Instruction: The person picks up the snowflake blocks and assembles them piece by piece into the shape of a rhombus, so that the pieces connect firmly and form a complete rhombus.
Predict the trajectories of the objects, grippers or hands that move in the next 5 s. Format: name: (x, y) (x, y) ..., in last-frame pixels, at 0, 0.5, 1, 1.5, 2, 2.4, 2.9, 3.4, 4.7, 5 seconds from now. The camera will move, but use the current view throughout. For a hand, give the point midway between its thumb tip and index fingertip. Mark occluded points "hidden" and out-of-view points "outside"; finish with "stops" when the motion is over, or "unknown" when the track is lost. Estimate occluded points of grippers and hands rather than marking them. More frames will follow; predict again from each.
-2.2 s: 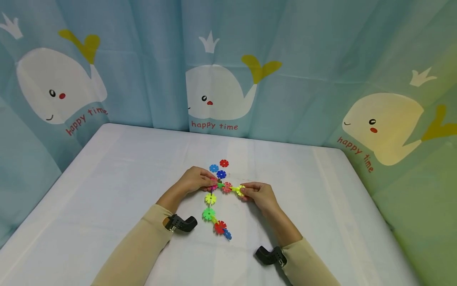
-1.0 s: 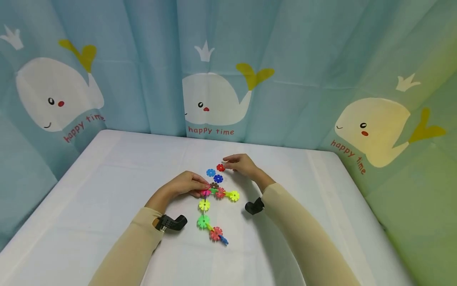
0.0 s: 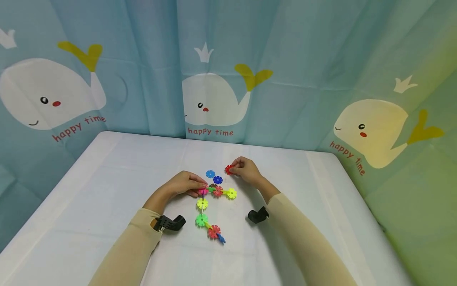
multicolored snowflake block chain: (203, 191) (203, 185) (201, 189) (205, 202) (205, 203) (207, 208) (207, 210) (210, 210) (212, 215) (211, 214)
red snowflake block: (229, 169) (246, 183) (247, 185) (246, 185) (240, 183) (237, 184) (232, 181) (245, 175) (231, 181) (229, 181)
left hand: (215, 186) (213, 180) (210, 182) (214, 185) (226, 181) (228, 184) (228, 183) (223, 180) (229, 185) (228, 184)
right hand: (240, 168) (256, 181) (257, 184) (256, 185) (250, 185) (247, 185) (243, 183) (254, 177) (240, 181) (238, 181)

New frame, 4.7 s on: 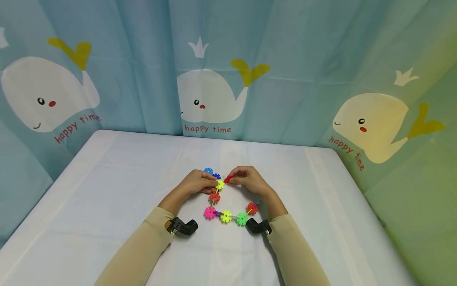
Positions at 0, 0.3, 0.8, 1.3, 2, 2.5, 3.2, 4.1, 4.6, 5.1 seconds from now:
multicolored snowflake block chain: (210, 213) (209, 213) (209, 213) (207, 215) (207, 214) (189, 211) stops
red snowflake block: (228, 179) (227, 179) (226, 180) (224, 181) (223, 180) (205, 177) (205, 178) (207, 180) (211, 179) (212, 180)
brown snowflake block: (214, 190) (214, 190) (214, 190) (214, 190) (214, 190) (214, 190) (212, 191) (219, 187) (222, 177) (219, 176)
left hand: (227, 183) (226, 182) (226, 182) (226, 184) (223, 182) (204, 179) (206, 180) (209, 181) (212, 181) (213, 181)
right hand: (237, 179) (236, 179) (234, 179) (232, 182) (232, 181) (228, 186) (222, 192) (228, 185) (232, 176) (231, 174)

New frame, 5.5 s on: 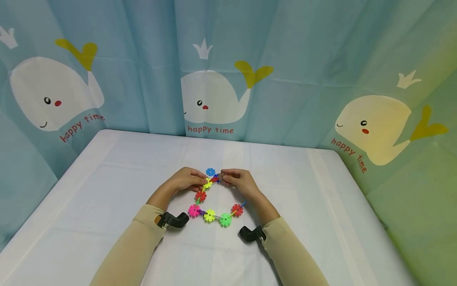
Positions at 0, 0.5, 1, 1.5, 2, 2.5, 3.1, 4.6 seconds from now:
multicolored snowflake block chain: (194, 211) (194, 211) (194, 211) (194, 211) (195, 212) (204, 214) (202, 225) (202, 227)
brown snowflake block: (221, 177) (221, 178) (220, 179) (220, 179) (218, 177) (221, 177) (215, 183) (214, 185)

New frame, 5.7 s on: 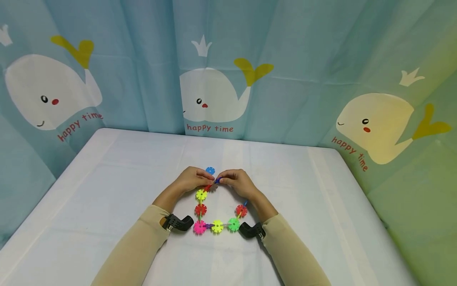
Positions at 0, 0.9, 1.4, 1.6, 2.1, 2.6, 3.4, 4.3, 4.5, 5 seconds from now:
light blue snowflake block: (210, 170) (210, 170) (210, 170) (210, 170) (210, 171) (213, 173) (224, 176) (221, 177) stops
right hand: (227, 179) (227, 178) (230, 176) (231, 175) (222, 168) (223, 173) (235, 172) (231, 173) stops

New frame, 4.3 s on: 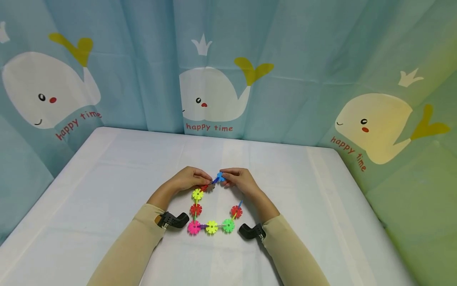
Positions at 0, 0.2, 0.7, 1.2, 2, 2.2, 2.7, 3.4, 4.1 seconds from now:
multicolored snowflake block chain: (194, 228) (194, 227) (194, 228) (195, 227) (188, 221) stops

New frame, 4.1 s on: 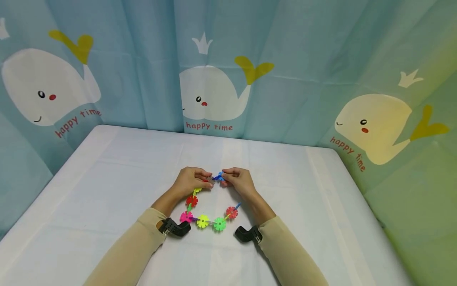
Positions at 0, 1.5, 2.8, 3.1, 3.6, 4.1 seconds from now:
multicolored snowflake block chain: (186, 218) (210, 211) (218, 218) stops
dark blue snowflake block: (216, 178) (209, 167) (215, 173) stops
light blue snowflake block: (221, 176) (213, 163) (219, 170) stops
left hand: (222, 181) (217, 170) (225, 168) stops
right hand: (231, 173) (245, 181) (238, 177) stops

